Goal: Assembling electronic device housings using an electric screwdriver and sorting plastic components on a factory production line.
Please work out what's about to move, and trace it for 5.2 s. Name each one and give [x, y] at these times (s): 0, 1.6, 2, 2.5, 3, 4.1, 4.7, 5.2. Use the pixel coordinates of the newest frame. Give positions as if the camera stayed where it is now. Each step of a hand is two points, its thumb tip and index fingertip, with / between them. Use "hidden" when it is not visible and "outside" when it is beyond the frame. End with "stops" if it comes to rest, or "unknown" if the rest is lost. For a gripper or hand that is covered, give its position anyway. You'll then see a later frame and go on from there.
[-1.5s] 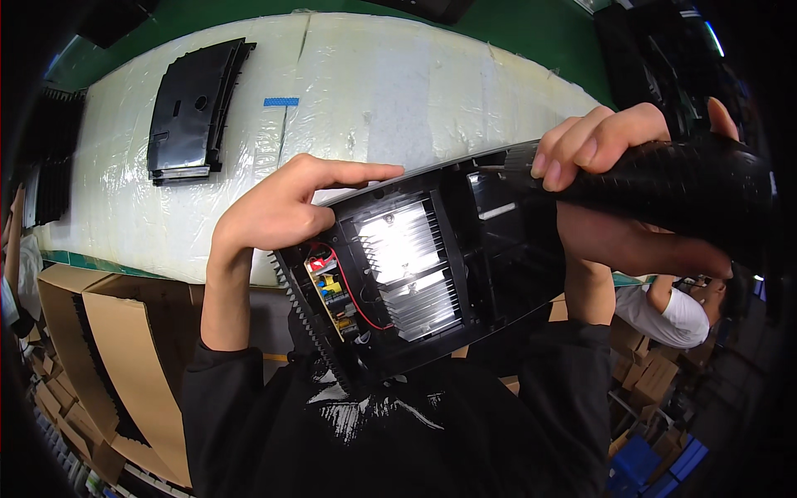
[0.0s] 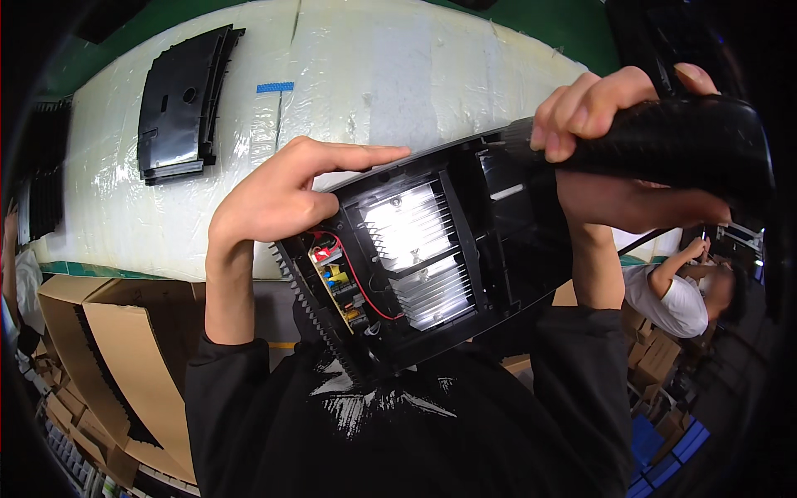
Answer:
black device housing with heat sinks: [430, 249] [494, 144] [459, 155] [426, 160] [438, 156] [435, 160] [428, 156] [430, 154]
black electric screwdriver: [648, 139] [702, 257] [711, 176] [702, 280] [680, 392] [625, 347] [620, 336] [627, 340]
left hand: [320, 211]/[402, 156] [529, 279]/[573, 236] [444, 327]/[501, 292] [416, 325]/[432, 319] [427, 308]/[435, 289] [431, 306]/[445, 273] [425, 310]/[444, 272] [424, 312]/[447, 279]
right hand: [720, 287]/[679, 45] [720, 321]/[712, 245] [741, 178]/[717, 157] [751, 303]/[726, 267] [719, 417]/[725, 391] [626, 460]/[634, 354] [634, 412]/[659, 330] [637, 433]/[693, 324]

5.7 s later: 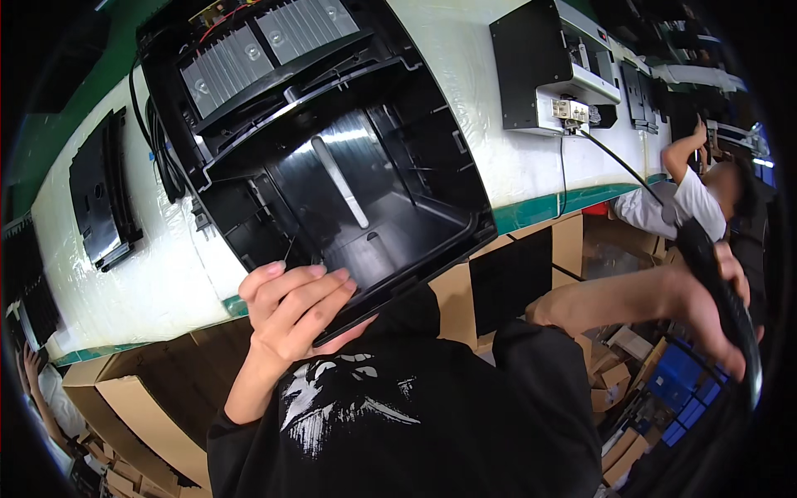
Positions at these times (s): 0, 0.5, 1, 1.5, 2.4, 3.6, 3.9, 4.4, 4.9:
black device housing with heat sinks: [318, 131] [323, 132] [330, 130] [356, 88] [358, 85] [360, 81] [362, 90] [286, 124] [290, 126]
black electric screwdriver: [716, 284] [701, 193] [677, 89] [745, 347] [544, 406] [393, 429] [633, 404] [650, 184] [578, 152]
left hand: [361, 310]/[348, 288] [359, 306]/[351, 284] [370, 296]/[335, 277] [380, 261]/[340, 257] [383, 274]/[339, 256] [373, 279]/[355, 255] [380, 281]/[350, 267] [154, 239]/[167, 208] [210, 162]/[168, 133]
right hand: [726, 381]/[758, 319] [749, 262]/[722, 182] [718, 77]/[688, 50] unknown

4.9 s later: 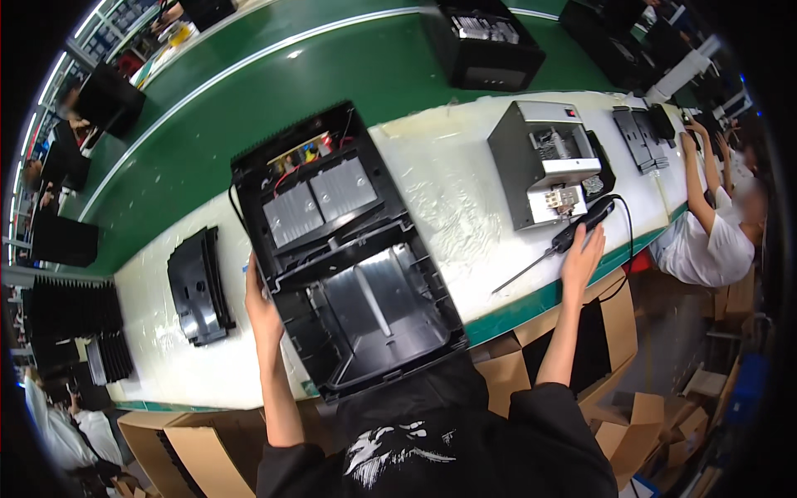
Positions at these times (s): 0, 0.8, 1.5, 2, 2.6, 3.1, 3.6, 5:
black device housing with heat sinks: [346, 255] [245, 73] [202, 56] [210, 52] [265, 105] stops
black device housing with heat sinks: [486, 45] [486, 45] [490, 29] [439, 51] [365, 243] [366, 252] stops
bundled black power cord: hidden hidden hidden hidden [352, 244] [353, 232] [372, 200] [462, 355]
left hand: [288, 280]/[253, 254] [223, 159]/[244, 126] [237, 57]/[254, 40] [237, 57]/[273, 50] [240, 189]/[260, 171] [291, 348]/[292, 325] [392, 350]/[381, 311] [437, 362]/[440, 343]
right hand: [582, 228]/[600, 223] [64, 184]/[86, 102] [507, 61]/[501, 44] [429, 72]/[431, 54] [363, 378]/[360, 369] [379, 219]/[336, 211] [375, 203]/[338, 181] [463, 359]/[482, 363]

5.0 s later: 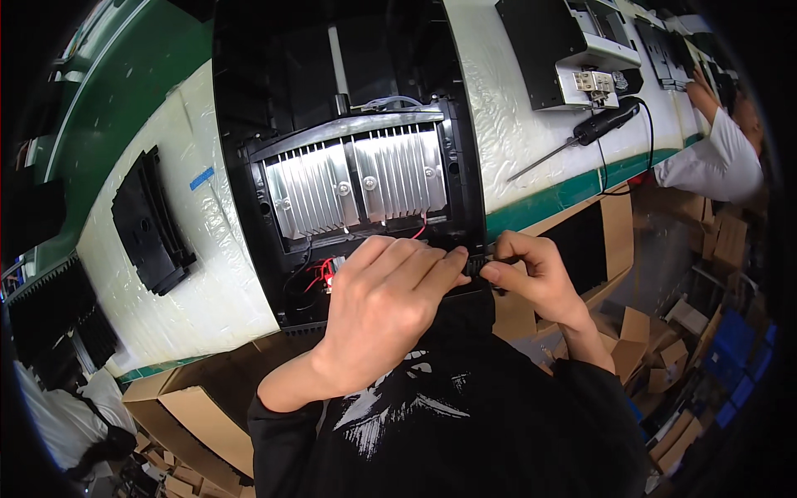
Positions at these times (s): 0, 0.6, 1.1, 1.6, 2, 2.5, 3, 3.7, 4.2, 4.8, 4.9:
black device housing with heat sinks: [349, 137] [351, 139] [352, 138] [352, 148] [329, 159] [329, 159] [348, 145] [343, 146] [341, 147] [345, 151] [342, 155]
curved black plastic panel: [151, 222] [151, 222] [151, 222] [147, 226] [99, 214] [264, 8] [318, 45] [310, 100] [337, 129] [346, 128] [340, 132]
left hand: [453, 278]/[457, 253] [456, 272]/[464, 248] [234, 276]/[205, 214] [145, 223]/[109, 241] [125, 224]/[86, 225] [266, 207]/[174, 160] [272, 200]/[230, 157] [269, 203]/[228, 160] [269, 206]/[218, 161] [263, 212]/[218, 169] [265, 210]/[220, 166]
right hand: [483, 271]/[504, 274] [488, 259]/[506, 266] [485, 216]/[483, 128] [479, 183]/[476, 120] [495, 196]/[504, 87] [406, 27]/outside [416, 31]/outside [409, 74]/[308, 59] [381, 106]/[349, 99] [639, 95]/[646, 99] [621, 107]/[638, 121]

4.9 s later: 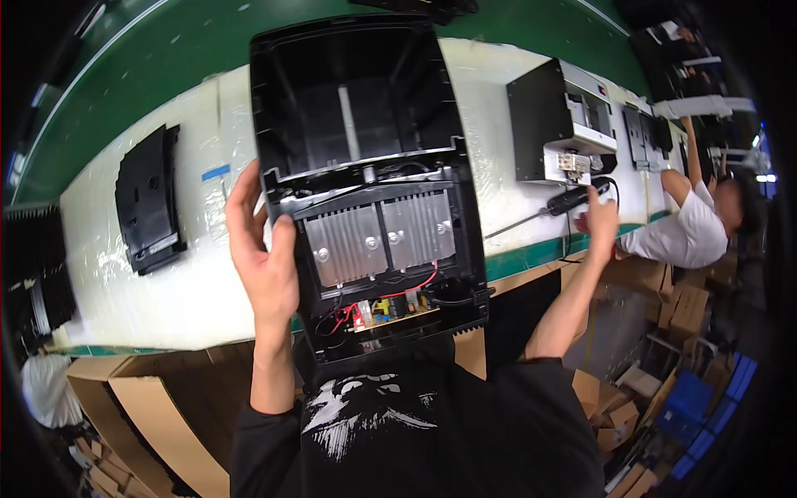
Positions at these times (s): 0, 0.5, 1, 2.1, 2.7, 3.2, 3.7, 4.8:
black electric screwdriver: [575, 199] [649, 243] [695, 243] hidden [616, 365] [618, 347] [610, 334] [683, 214]
black device housing with heat sinks: [367, 187] [372, 187] [367, 179] [401, 169] [402, 173] [403, 177] [403, 181] [404, 170]
curved black plastic panel: [365, 167] [368, 167] [349, 166] [387, 133] [395, 135] [402, 135] [400, 132] [393, 130]
left hand: [286, 215]/[258, 162] [282, 219]/[251, 165] [291, 280]/[254, 221] [329, 259]/[292, 176] [335, 262]/[301, 176] [337, 263]/[300, 179] [335, 259]/[294, 176] [328, 267]/[288, 182]
right hand: [598, 190]/[611, 203] [662, 239]/[650, 235] [719, 319]/[707, 244] unknown

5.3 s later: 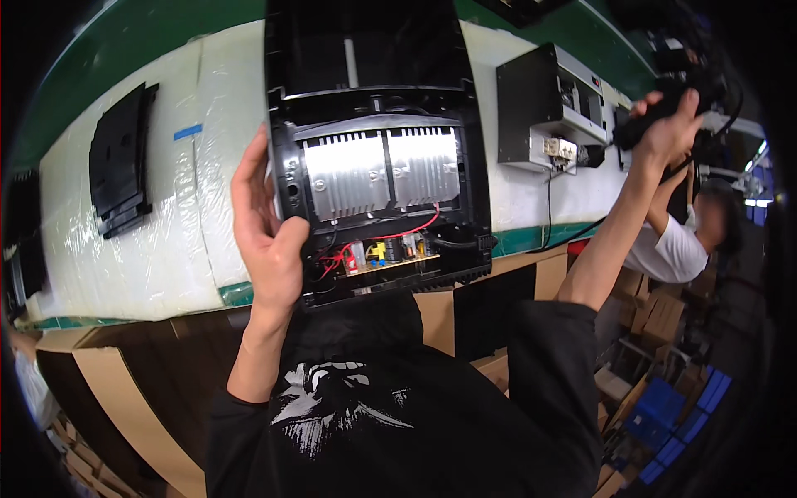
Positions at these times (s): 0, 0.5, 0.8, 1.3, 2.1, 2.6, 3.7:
black electric screwdriver: [660, 115] [722, 325] [646, 386] [475, 401] [420, 413] [385, 403] [686, 259]
black device housing with heat sinks: [376, 124] [374, 126] [367, 132] [359, 135] [348, 133] [341, 134] [319, 195]
curved black plastic panel: [371, 93] [372, 91] [366, 94] [356, 94] [346, 95] [341, 98] [318, 178]
left hand: [297, 221]/[265, 131] [317, 218]/[270, 137] [316, 224]/[268, 138] [316, 223]/[271, 140] [321, 218]/[279, 144] [324, 216]/[282, 147] [227, 300]/[203, 197]

